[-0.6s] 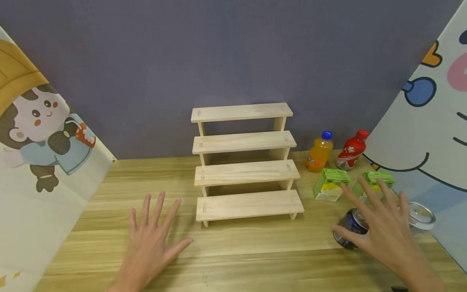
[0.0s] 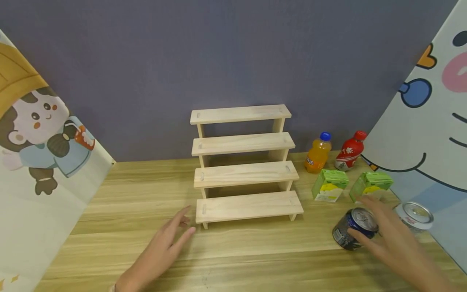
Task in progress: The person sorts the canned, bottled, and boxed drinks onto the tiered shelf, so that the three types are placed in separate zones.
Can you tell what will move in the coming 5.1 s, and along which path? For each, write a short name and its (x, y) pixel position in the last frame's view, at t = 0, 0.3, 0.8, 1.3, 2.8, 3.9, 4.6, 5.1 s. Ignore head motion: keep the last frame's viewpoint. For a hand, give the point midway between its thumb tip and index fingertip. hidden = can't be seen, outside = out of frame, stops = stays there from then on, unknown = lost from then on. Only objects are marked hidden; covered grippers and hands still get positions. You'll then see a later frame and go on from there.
blue Pepsi can: (354, 228) (354, 228) (354, 228) (346, 225) (322, 178) (271, 139) (244, 119) (228, 101)
left hand: (194, 217) (198, 210) (203, 212) stops
right hand: (356, 215) (358, 222) (357, 227) (346, 223) (326, 179) (276, 135) (244, 112) (226, 92)

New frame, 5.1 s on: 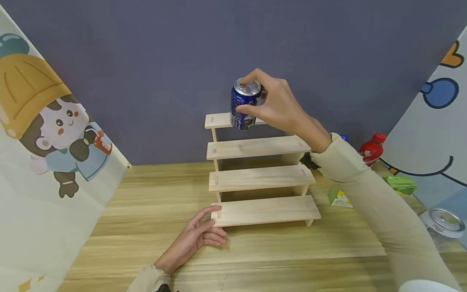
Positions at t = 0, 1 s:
blue Pepsi can: (245, 105) (235, 101)
right hand: (242, 96) (228, 87)

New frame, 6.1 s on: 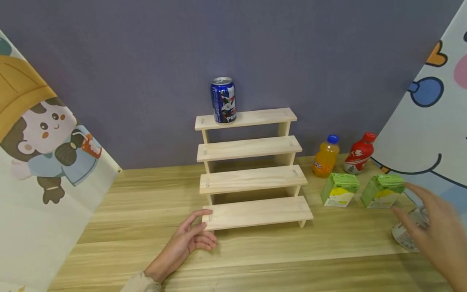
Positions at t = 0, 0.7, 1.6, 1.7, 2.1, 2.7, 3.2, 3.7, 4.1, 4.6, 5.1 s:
silver and white soda can: (410, 230) (410, 230) (417, 234) (417, 232) (418, 233) (411, 217) (399, 202) (391, 191) (384, 182) (367, 168) (350, 154)
right hand: (406, 195) (434, 214) (431, 216) (433, 219) (427, 216) (422, 208) (405, 193) (398, 184) (393, 173) (370, 162) (354, 149)

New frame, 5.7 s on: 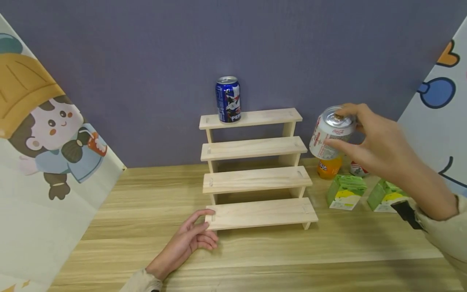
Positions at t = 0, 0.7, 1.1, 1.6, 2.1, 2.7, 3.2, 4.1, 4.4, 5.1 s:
silver and white soda can: (331, 134) (301, 115) (293, 101) (280, 95) (276, 96) stops
right hand: (338, 131) (305, 109) (295, 92) (280, 82) (276, 80) (280, 83) (297, 86) (313, 108) (321, 121) (336, 163)

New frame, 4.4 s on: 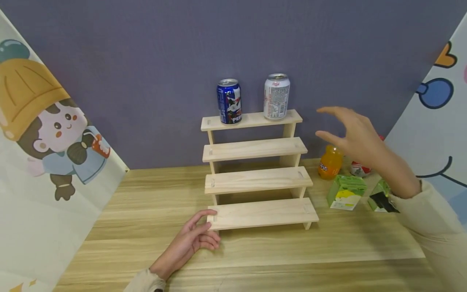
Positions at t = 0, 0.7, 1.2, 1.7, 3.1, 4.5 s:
green and yellow juice box: (347, 192) (347, 192) (347, 192) (345, 193) (345, 193) (332, 180)
right hand: (320, 122) (335, 163) (342, 180) (347, 185) (347, 186) (339, 174)

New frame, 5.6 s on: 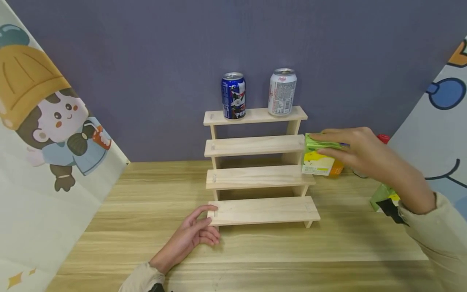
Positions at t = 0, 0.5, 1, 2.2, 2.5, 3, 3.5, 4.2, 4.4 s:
green and yellow juice box: (320, 155) (292, 143) (267, 136) (234, 132) stops
right hand: (319, 147) (291, 136) (265, 126) (228, 119) (229, 117) (232, 118) (235, 118) (278, 141) (293, 150)

